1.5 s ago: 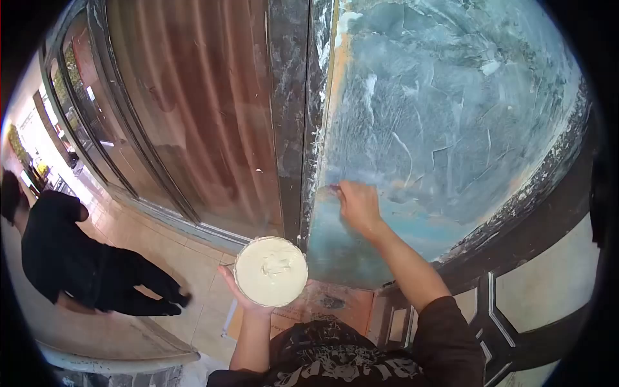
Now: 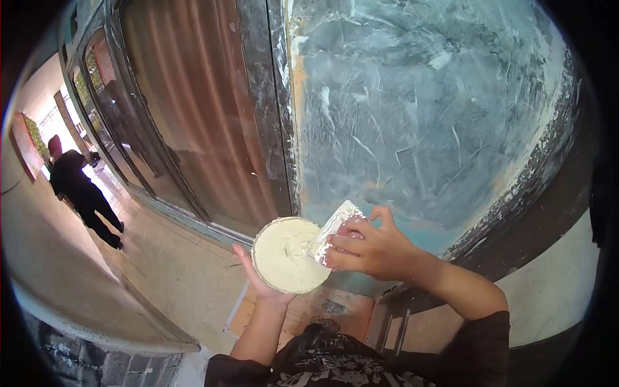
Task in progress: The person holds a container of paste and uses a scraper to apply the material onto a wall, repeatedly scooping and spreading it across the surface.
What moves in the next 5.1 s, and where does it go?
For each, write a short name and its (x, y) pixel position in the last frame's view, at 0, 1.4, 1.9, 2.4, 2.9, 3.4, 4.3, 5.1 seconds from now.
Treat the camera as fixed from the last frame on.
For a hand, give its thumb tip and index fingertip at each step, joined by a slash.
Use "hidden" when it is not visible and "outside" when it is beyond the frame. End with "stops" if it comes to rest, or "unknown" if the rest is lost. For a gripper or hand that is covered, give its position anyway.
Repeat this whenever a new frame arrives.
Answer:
round container of cream paste: (291, 255) (258, 250) (244, 249) (242, 247) (243, 247) (234, 245) stops
paste-covered scraper with red grip: (336, 232) (319, 192) (317, 198) (317, 200) (317, 201) (319, 193) (318, 191) (315, 202)
left hand: (234, 247)/(280, 221) (212, 242)/(254, 219) (201, 243)/(241, 221) (199, 243)/(238, 220) (201, 243)/(239, 221) (192, 240)/(230, 217) stops
right hand: (346, 254)/(334, 257) (332, 195)/(332, 195) (327, 200)/(328, 201) (326, 204)/(328, 204) (326, 204)/(328, 204) (328, 198)/(328, 197) (326, 197)/(326, 195) (327, 206)/(324, 203)

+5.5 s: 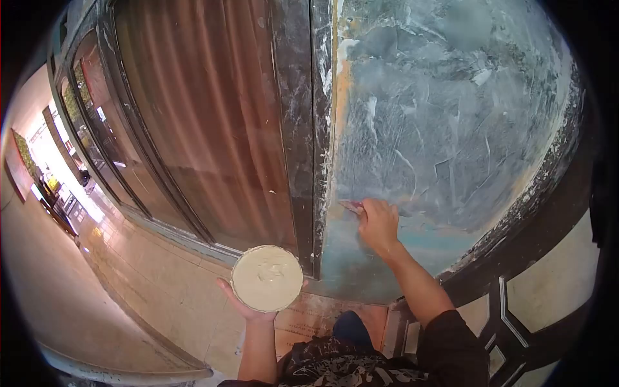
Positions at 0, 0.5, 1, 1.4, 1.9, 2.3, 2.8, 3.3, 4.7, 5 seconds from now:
right hand: (365, 212)/(362, 210) (362, 213)/(362, 212) (368, 216)/(367, 215) (363, 213)/(364, 210) (360, 212)/(361, 210) (356, 221)/(356, 219) (357, 220)/(360, 220) (356, 221)/(356, 220) (364, 215)/(366, 213) (360, 216)/(361, 215)

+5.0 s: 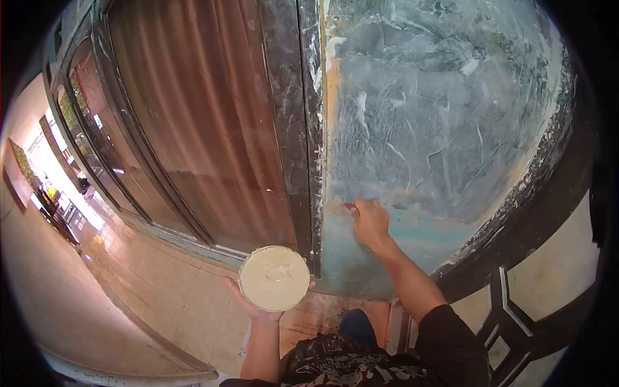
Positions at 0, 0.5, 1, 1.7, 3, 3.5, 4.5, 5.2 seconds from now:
round container of cream paste: (274, 279) (274, 277) (279, 278) (280, 274) (297, 271) (299, 265) (293, 270) (291, 272)
paste-covered scraper with red grip: (349, 207) (352, 213) (347, 220) (326, 230) (325, 229) (340, 218) (354, 209) (356, 210)
left hand: (222, 280)/(264, 249) (221, 280)/(264, 249) (226, 279)/(268, 248) (227, 273)/(271, 243) (241, 265)/(290, 236) (243, 261)/(293, 233) (239, 269)/(286, 239) unknown
right hand: (356, 211)/(357, 209) (359, 215)/(361, 215) (356, 222)/(358, 220) (346, 234)/(340, 233) (335, 250)/(326, 249) (354, 230)/(349, 228) (365, 214)/(364, 210) (367, 212)/(367, 210)

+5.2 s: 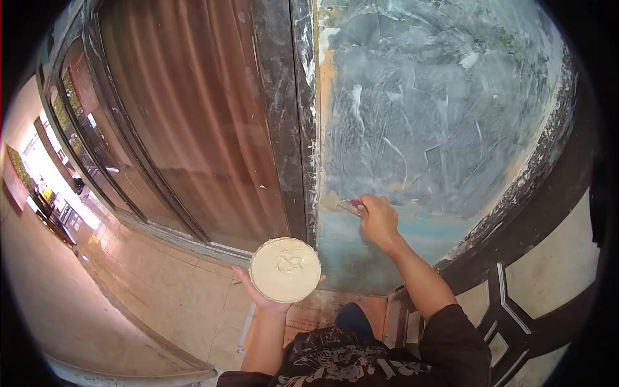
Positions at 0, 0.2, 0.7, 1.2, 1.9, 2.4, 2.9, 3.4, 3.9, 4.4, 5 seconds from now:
paste-covered scraper with red grip: (351, 206) (350, 209) (349, 207) (349, 209) (350, 193) (352, 197) (357, 200) (352, 204) (353, 204) (352, 200) (350, 192)
right hand: (362, 208)/(363, 206) (359, 210)/(359, 208) (357, 209)/(358, 206) (357, 210)/(358, 207) (358, 195)/(359, 193) (360, 200)/(361, 196) (365, 204)/(367, 201) (359, 208)/(361, 205) (361, 205)/(361, 202) (359, 207)/(359, 202) (360, 197)/(360, 193)

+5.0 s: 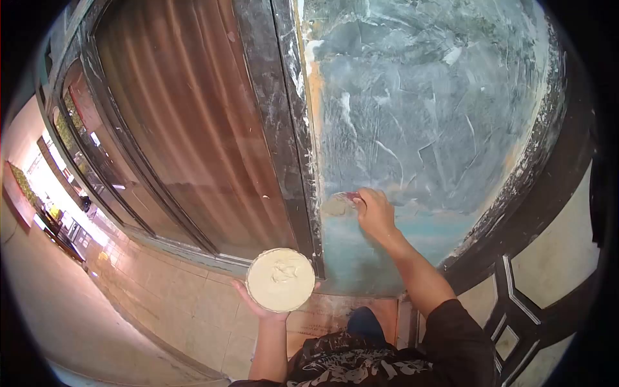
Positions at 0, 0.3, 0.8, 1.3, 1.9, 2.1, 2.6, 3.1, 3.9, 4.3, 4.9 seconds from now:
paste-covered scraper with red grip: (349, 196) (343, 218) (344, 219) (347, 222) (353, 216) (359, 197) (361, 199) (358, 197) (356, 219) (350, 218) (347, 220)
right hand: (359, 201)/(359, 197) (351, 221)/(351, 218) (354, 222)/(353, 219) (356, 224)/(354, 221) (361, 221)/(358, 216) (368, 201)/(367, 196) (370, 203)/(371, 200) (367, 200)/(367, 197) (362, 224)/(361, 220) (362, 217)/(362, 214) (356, 224)/(357, 216)

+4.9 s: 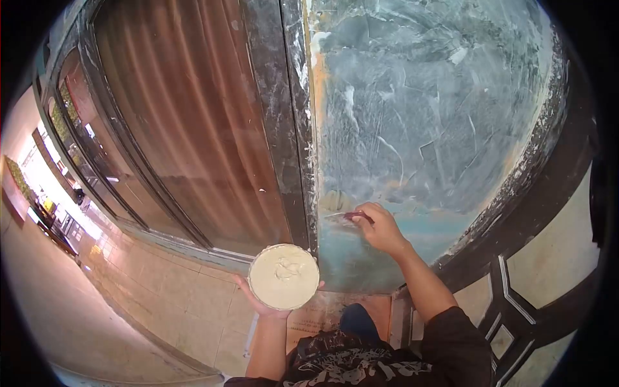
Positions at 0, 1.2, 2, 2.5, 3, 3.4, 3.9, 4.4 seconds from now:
round container of cream paste: hidden (292, 262) (303, 263) (291, 269) (285, 264) (283, 264) (281, 269) (280, 274)
paste-covered scraper with red grip: (346, 216) (330, 228) (324, 240) (362, 209) (354, 206) (354, 204) (354, 204) (350, 210)
right hand: (356, 219)/(356, 212) (346, 253)/(332, 249) (343, 263)/(328, 260) (373, 205)/(374, 199) (363, 207)/(364, 202) (362, 206)/(362, 201) (365, 202)/(365, 199) (361, 209)/(361, 204)

